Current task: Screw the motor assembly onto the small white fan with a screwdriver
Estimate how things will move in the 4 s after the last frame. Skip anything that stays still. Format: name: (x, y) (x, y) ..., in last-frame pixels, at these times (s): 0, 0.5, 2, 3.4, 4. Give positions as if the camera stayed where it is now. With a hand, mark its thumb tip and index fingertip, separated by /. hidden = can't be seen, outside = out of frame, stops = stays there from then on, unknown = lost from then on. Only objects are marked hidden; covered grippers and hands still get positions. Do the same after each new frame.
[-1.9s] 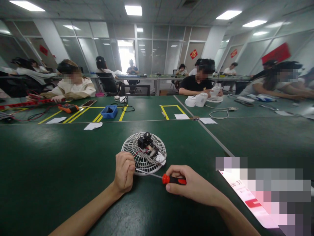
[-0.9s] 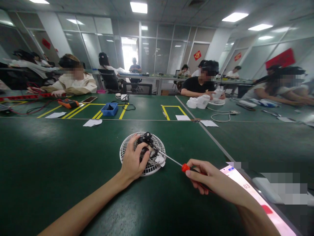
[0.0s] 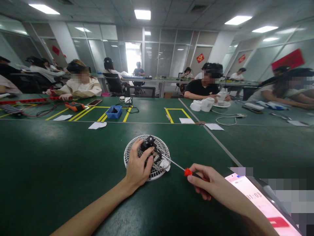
small white fan with motor assembly: (147, 157) (146, 157) (147, 158) (142, 164) (142, 164)
left hand: (150, 156)/(153, 148) (150, 156)/(153, 148) (152, 158)/(153, 148) (149, 158)/(148, 156) (147, 158)/(148, 154)
right hand: (184, 175)/(187, 180) (184, 175)/(187, 180) (185, 175)/(189, 174) (182, 184)/(186, 175) (181, 188)/(186, 175)

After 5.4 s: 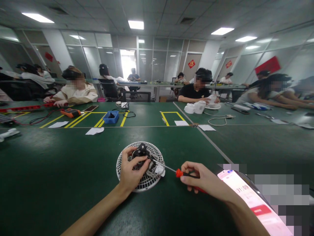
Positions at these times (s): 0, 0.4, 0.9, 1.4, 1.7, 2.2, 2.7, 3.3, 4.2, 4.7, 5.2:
red and black screwdriver: (179, 173) (179, 173) (179, 174) (179, 174) (179, 173) (179, 168) (179, 169) (179, 171) (180, 170) (179, 168) (178, 165)
right hand: (178, 177)/(182, 176) (178, 181)/(183, 174) (179, 183)/(180, 171) (180, 173)/(181, 175) (181, 171)/(179, 169) (183, 170)/(186, 166) (183, 163)/(188, 168) (180, 178)/(186, 173) (183, 170)/(187, 171) (184, 161)/(185, 166) (185, 161)/(186, 160)

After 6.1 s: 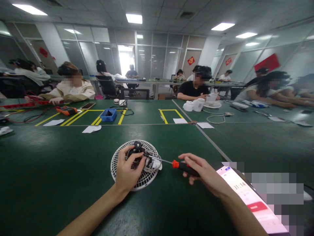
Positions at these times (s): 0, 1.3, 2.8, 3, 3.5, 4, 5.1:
right hand: (183, 158)/(179, 158) (185, 156)/(181, 159) (184, 162)/(180, 159) (183, 156)/(177, 160) (182, 166)/(180, 160) (183, 164)/(180, 160) (182, 162)/(181, 156)

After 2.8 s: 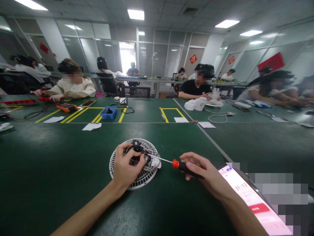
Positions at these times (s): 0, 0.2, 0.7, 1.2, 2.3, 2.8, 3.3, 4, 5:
right hand: (185, 162)/(181, 159) (184, 156)/(177, 159) (183, 166)/(181, 159) (183, 163)/(181, 159) (183, 162)/(182, 155) (182, 165)/(183, 157) (182, 159)/(181, 158) (179, 158)/(178, 160) (183, 162)/(182, 155)

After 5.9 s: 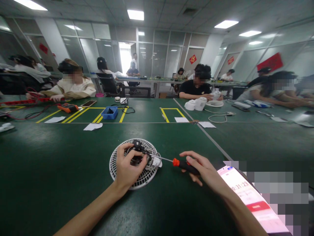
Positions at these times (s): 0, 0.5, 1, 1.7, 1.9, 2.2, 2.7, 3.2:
right hand: (185, 156)/(180, 155) (185, 163)/(185, 153) (186, 158)/(180, 155) (185, 159)/(181, 149) (184, 158)/(182, 149) (185, 161)/(184, 150) (185, 158)/(181, 158) (186, 155)/(184, 156)

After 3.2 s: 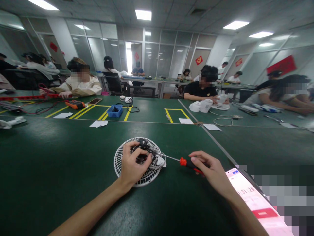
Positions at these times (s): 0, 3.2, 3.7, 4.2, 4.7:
small white fan with motor assembly: (138, 162) (13, 185) stops
right hand: (191, 157)/(189, 157) (184, 162)/(177, 163) (184, 162)/(177, 163) (183, 162)/(177, 163) (184, 162)/(179, 161)

